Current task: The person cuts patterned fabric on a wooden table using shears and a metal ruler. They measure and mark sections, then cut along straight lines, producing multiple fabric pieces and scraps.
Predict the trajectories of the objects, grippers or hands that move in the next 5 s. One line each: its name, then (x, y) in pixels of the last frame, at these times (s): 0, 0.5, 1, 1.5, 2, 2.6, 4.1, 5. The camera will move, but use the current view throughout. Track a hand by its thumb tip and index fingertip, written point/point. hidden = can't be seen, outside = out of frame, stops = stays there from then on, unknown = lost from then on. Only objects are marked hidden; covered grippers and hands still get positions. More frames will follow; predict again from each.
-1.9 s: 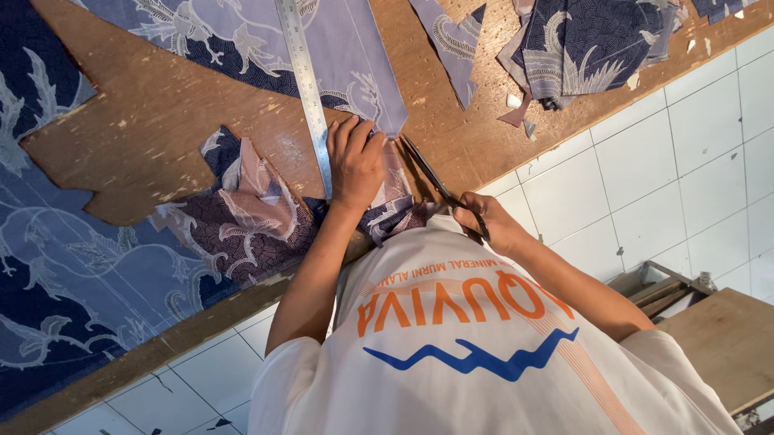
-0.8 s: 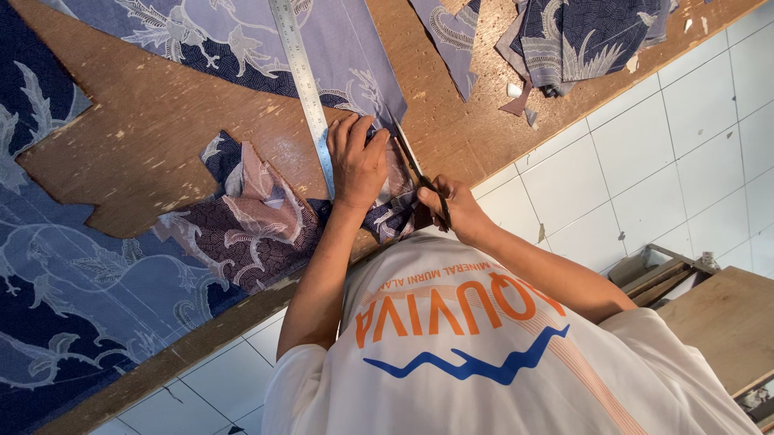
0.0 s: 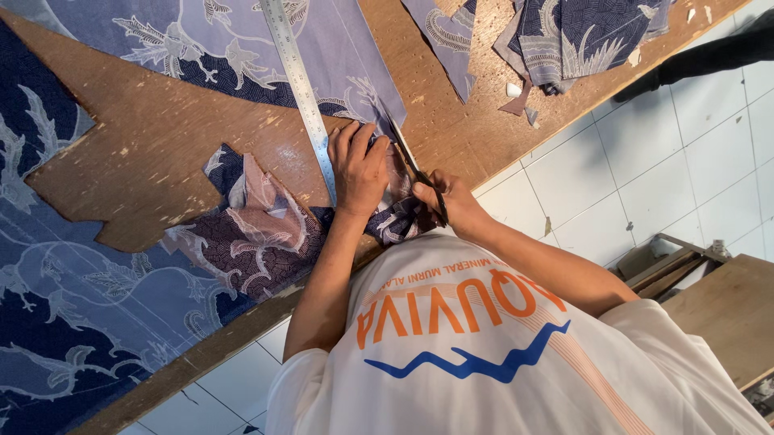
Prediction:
black tailor's shears: (411, 166) (406, 152) (394, 142) (379, 125) (373, 98) (363, 65) outside outside
left hand: (384, 146)/(385, 139) (384, 147)/(384, 139) (390, 152)/(383, 130) (396, 156)/(385, 132) (399, 157)/(387, 130) (397, 152)/(386, 131) (399, 152)/(391, 126) (401, 152)/(394, 126)
right hand: (416, 185)/(425, 194) (414, 174)/(423, 189) (408, 161)/(419, 177) (393, 147)/(405, 164) (385, 127)/(396, 148) (370, 103)/(379, 123) (340, 29)/(356, 56) outside/(341, 19)

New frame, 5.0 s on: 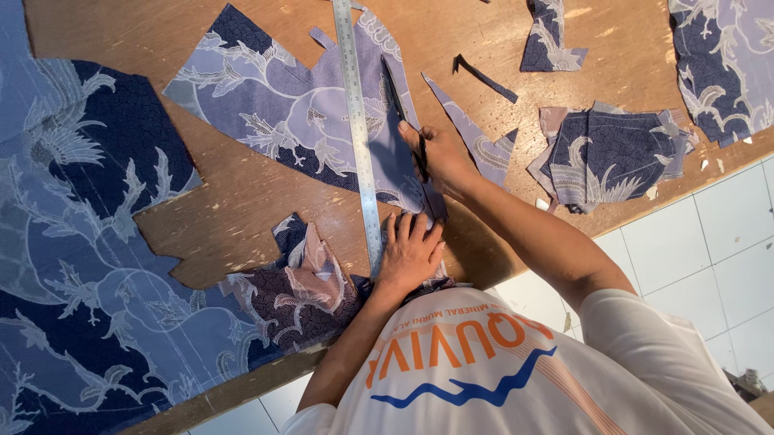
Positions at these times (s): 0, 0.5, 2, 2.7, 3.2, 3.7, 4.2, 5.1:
black tailor's shears: (402, 116) (398, 97) (473, 88) (466, 83) (508, 39) stops
long metal ruler: (359, 133) (359, 133) (359, 133) (359, 133) (359, 133) (359, 133) (361, 116) (356, 110)
curved lavender patterned fabric panel: (312, 111) (312, 111) (312, 111) (312, 111) (312, 111) (312, 111) (312, 111) (351, 133)
bunch of pink and navy fabric scraps: (423, 284) (424, 282) (415, 289) (424, 300) (416, 264) (423, 249) (432, 247) (418, 230)
narrow lavender fabric strip: hidden hidden (434, 176) (434, 176) (434, 176) (493, 166) (708, 176) (708, 176)
left hand: (441, 245)/(438, 223) (443, 244)/(440, 222) (459, 246)/(450, 227) (465, 261)/(463, 249) (468, 265)/(465, 256) (439, 264)/(428, 253) (394, 215)/(379, 219) (384, 209)/(344, 198)
right hand: (402, 123)/(411, 145) (396, 105)/(408, 127) (488, 101)/(510, 90) (494, 101)/(501, 75) (504, 118)/(492, 97) (511, 162)/(511, 158) (587, 175)/(616, 145) (453, 208)/(438, 199)

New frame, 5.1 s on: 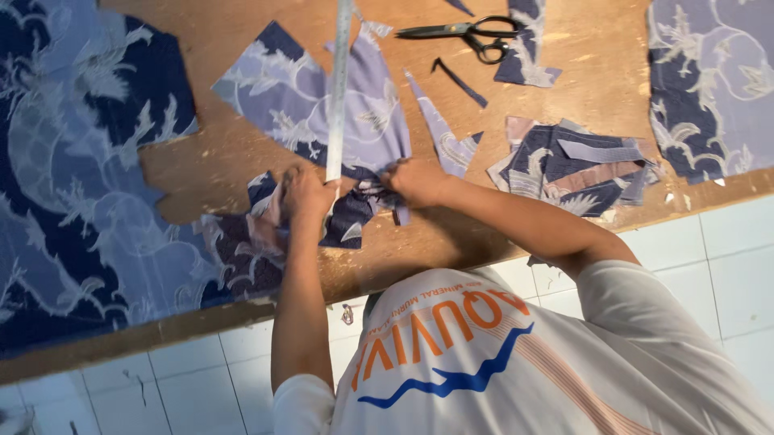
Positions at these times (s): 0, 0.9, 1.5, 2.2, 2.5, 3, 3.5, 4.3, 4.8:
black tailor's shears: (464, 31) (464, 31) (464, 31) (464, 31) (464, 31) (464, 31) (464, 31) (468, 119) (452, 220)
long metal ruler: (339, 97) (367, 5) (364, 88) (327, 67) (330, 83) (344, 106) (360, 119) (344, 151) (344, 151)
curved lavender patterned fabric panel: (321, 106) (362, 96) (362, 96) (327, 89) (342, 46) (324, 98) stops
bunch of pink and navy fabric scraps: (360, 203) (424, 97) (424, 97) (383, 59) (375, 13) (358, 76) stops
maroon, pink and navy fabric offcuts: (248, 242) (248, 242) (248, 242) (248, 242) (248, 242) (248, 242) (248, 242) (248, 242) (255, 292)
triangular lavender fabric scrap: (446, 137) (446, 137) (446, 137) (446, 137) (446, 137) (431, 94) hidden hidden hidden
small navy and lavender fabric scrap: (526, 51) (548, 40) (463, 108) hidden hidden hidden hidden hidden hidden
left hand: (336, 182)/(300, 163) (340, 202)/(313, 178) (337, 207)/(333, 205) (312, 175)/(313, 175) (330, 221)/(330, 221) (363, 213)/(365, 214) (383, 214)/(384, 214) (344, 249)/(317, 246) (318, 268)/(285, 268)
right hand: (403, 193)/(390, 183) (523, 77)/(545, 46) (462, 121)/(449, 103) (388, 98)/(377, 79) (392, 23)/(377, 14) (448, 130)/(435, 119) (454, 88)/(451, 68) (466, 122)/(466, 109) (454, 218)/(446, 204)

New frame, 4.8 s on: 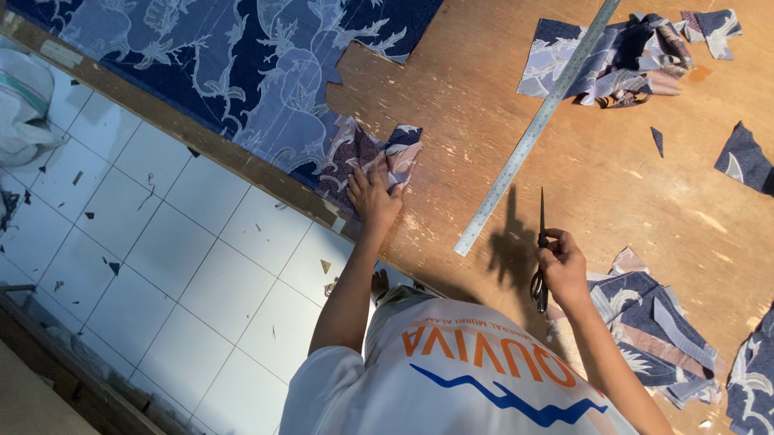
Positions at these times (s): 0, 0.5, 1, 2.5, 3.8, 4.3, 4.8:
black tailor's shears: (542, 248) (460, 219) (447, 220) (432, 233) (411, 183) (336, 149) (229, 146)
maroon, pink and navy fabric offcuts: (366, 163) (367, 162) (368, 165) (403, 186) (388, 149) stops
left hand: (398, 188)/(374, 166) (397, 214)/(388, 184) (381, 206)/(374, 201) (405, 221)/(397, 216) (230, 142)/(232, 129) (228, 106)/(231, 102) (240, 98)/(239, 93)
right hand: (540, 248)/(542, 232) (454, 224)/(468, 208) (386, 221)/(401, 192) (427, 242)/(446, 225) (399, 219)/(417, 207) (328, 178)/(325, 183) (229, 182)/(222, 184)

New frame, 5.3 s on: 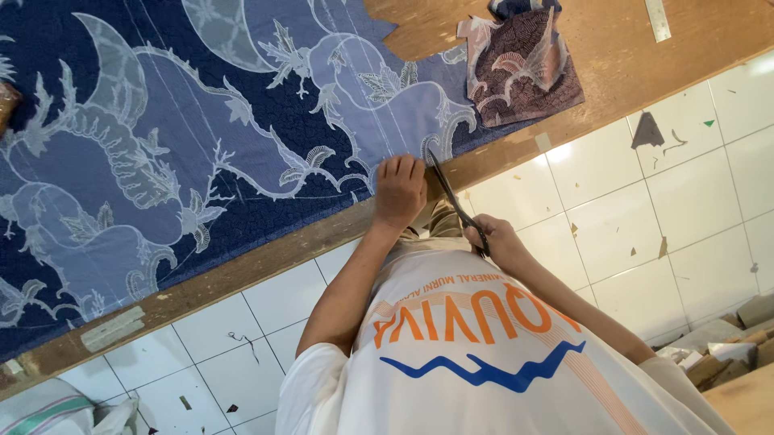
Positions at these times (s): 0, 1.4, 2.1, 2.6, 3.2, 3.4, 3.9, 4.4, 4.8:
black tailor's shears: (458, 207) (440, 197) (437, 197) (437, 196) (437, 195) (438, 197) (429, 185) (424, 159) (417, 136)
right hand: (464, 229)/(467, 240) (439, 222)/(452, 227) (438, 224)/(450, 228) (438, 225)/(449, 231) (437, 222)/(449, 228) (437, 222)/(447, 230) (427, 203)/(435, 215) (425, 175)/(428, 189) (418, 152)/(424, 166)

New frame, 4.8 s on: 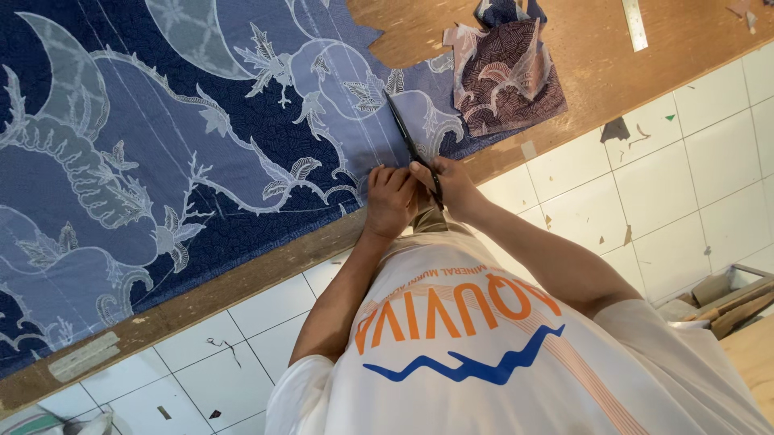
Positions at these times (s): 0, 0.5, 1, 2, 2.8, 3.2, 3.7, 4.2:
black tailor's shears: (412, 149) (399, 117) (391, 92) (569, 64) (574, 80) (574, 80) (574, 80) (566, 61)
maroon, pink and navy fabric offcuts: (505, 73) (505, 73) (505, 73) (505, 73) (499, 106) hidden hidden hidden
large blue dragon-patterned fabric: (187, 151) (187, 151) (187, 151) (187, 151) (187, 151) (187, 151) (187, 151) (100, 196)
left hand: (416, 189)/(417, 175) (416, 186)/(417, 177) (416, 185)/(419, 177) (445, 156)/(419, 128) (473, 135)/(457, 114) (414, 168)/(396, 146) (380, 193)/(365, 185) (350, 185)/(345, 184)
right hand: (413, 163)/(420, 177) (398, 131)/(412, 152) (384, 103)/(400, 125) (549, 92)/(572, 93) (482, 128)/(473, 101) unknown

